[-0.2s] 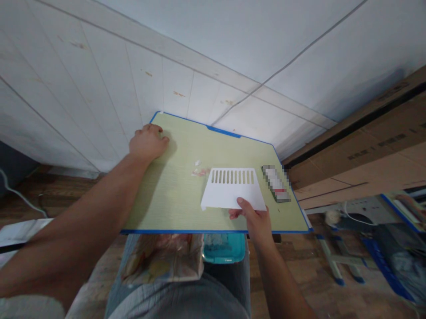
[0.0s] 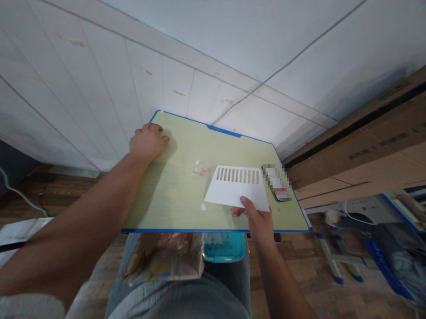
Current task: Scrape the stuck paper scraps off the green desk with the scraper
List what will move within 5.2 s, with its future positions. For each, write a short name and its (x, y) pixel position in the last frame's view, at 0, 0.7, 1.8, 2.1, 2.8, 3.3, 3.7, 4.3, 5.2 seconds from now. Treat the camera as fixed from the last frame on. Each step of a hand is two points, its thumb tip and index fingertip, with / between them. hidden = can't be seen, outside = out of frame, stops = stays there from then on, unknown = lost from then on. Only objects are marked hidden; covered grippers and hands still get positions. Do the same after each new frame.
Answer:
white slotted plastic scraper: (238, 187) (236, 199) (241, 172) (241, 177) (237, 181) (223, 196) (228, 199) (241, 174) (229, 169)
right hand: (239, 196)/(239, 201) (238, 211)/(236, 227) (240, 177)/(241, 182) (240, 183)/(241, 189) (237, 191)/(235, 200) (226, 202)/(227, 212) (231, 208)/(231, 218) (238, 181)/(237, 189) (228, 174)/(228, 183)

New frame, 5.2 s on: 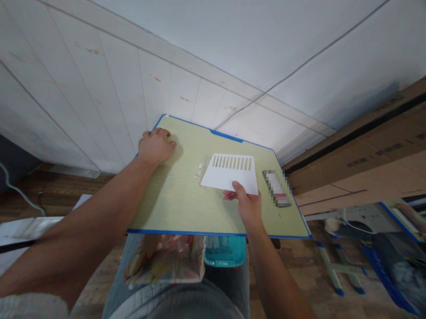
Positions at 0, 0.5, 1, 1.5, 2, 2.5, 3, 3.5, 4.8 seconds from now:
white slotted plastic scraper: (231, 173) (238, 179) (239, 181) (240, 175) (239, 178) (237, 183) (238, 193) (225, 202) (219, 202)
pink paper scrap: hidden (194, 209) (194, 209) (194, 209) (194, 209) (194, 209) (194, 209) (187, 222) hidden
right hand: (230, 178)/(229, 186) (236, 186)/(236, 195) (236, 188)/(235, 202) (240, 181)/(236, 194) (238, 183)/(235, 199) (238, 190)/(235, 201) (239, 202)/(234, 220) (228, 210)/(223, 222) (224, 216)/(220, 234)

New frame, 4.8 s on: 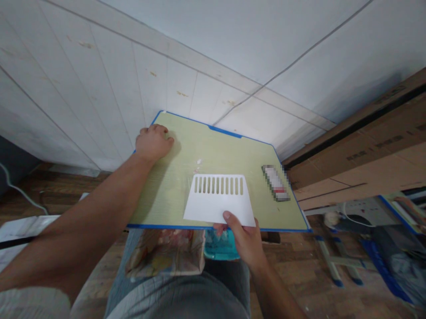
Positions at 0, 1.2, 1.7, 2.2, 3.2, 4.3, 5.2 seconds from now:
white slotted plastic scraper: (218, 198) (208, 182) (204, 189) (241, 179) (228, 196) (229, 181) (221, 194)
right hand: (223, 211)/(220, 229) (210, 192)/(211, 206) (207, 197)/(209, 210) (239, 184)/(239, 194) (230, 206)/(229, 222) (228, 191)/(228, 202) (223, 203)/(222, 220)

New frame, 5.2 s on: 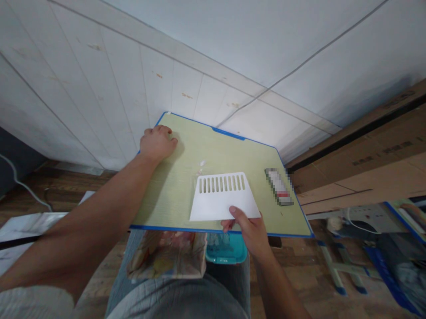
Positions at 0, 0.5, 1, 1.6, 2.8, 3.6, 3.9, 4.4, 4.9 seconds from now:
white slotted plastic scraper: (223, 197) (234, 171) (233, 151) (236, 153) (266, 169) (243, 168) (258, 174) (246, 187) (236, 193)
right hand: (225, 206)/(224, 223) (231, 179)/(232, 187) (232, 160)/(232, 165) (234, 154)/(233, 156) (261, 173)/(263, 177) (248, 171)/(247, 175) (259, 182)/(256, 192) (246, 194)/(242, 204) (238, 198)/(236, 206)

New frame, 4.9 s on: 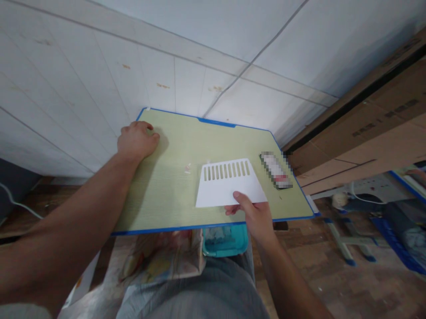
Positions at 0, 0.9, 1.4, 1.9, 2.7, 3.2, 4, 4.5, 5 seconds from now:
white slotted plastic scraper: (228, 183) (221, 189) (222, 189) (222, 191) (243, 159) (237, 162) (233, 167) (188, 150) (190, 165)
narrow white paper scrap: (208, 162) (208, 162) (208, 162) (208, 162) (204, 163) (200, 190) stops
left hand: (156, 134)/(150, 129) (157, 134)/(151, 127) (158, 135)/(152, 128) (158, 136)/(152, 128) (157, 136)/(154, 130) (158, 138)/(155, 130) (156, 135)/(153, 128) (146, 124)/(143, 122) (144, 127)/(142, 123)
right hand: (230, 189)/(230, 197) (224, 196)/(224, 209) (223, 198)/(225, 216) (225, 203)/(223, 219) (241, 164)/(242, 167) (236, 169)/(239, 170) (233, 173)/(234, 183) (188, 155)/(192, 158) (191, 170)/(195, 176)

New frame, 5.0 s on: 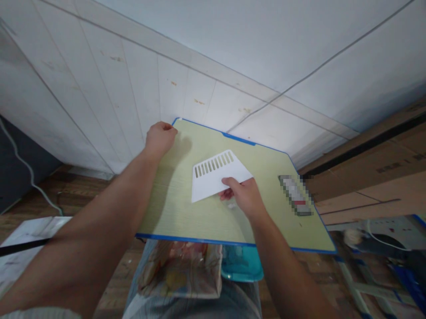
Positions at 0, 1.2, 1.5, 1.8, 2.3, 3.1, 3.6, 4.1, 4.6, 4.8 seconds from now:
white slotted plastic scraper: (218, 175) (222, 196) (244, 194) (240, 214) (281, 204) (248, 170) (251, 178) (252, 177) (261, 189) (252, 199)
right hand: (218, 181)/(220, 187) (227, 203)/(231, 216) (245, 206)/(245, 217) (241, 225)/(240, 248) (277, 210)/(275, 218) (243, 176)/(241, 185) (250, 186)/(247, 197) (251, 183)/(249, 193) (258, 199)/(255, 213) (255, 206)/(252, 224)

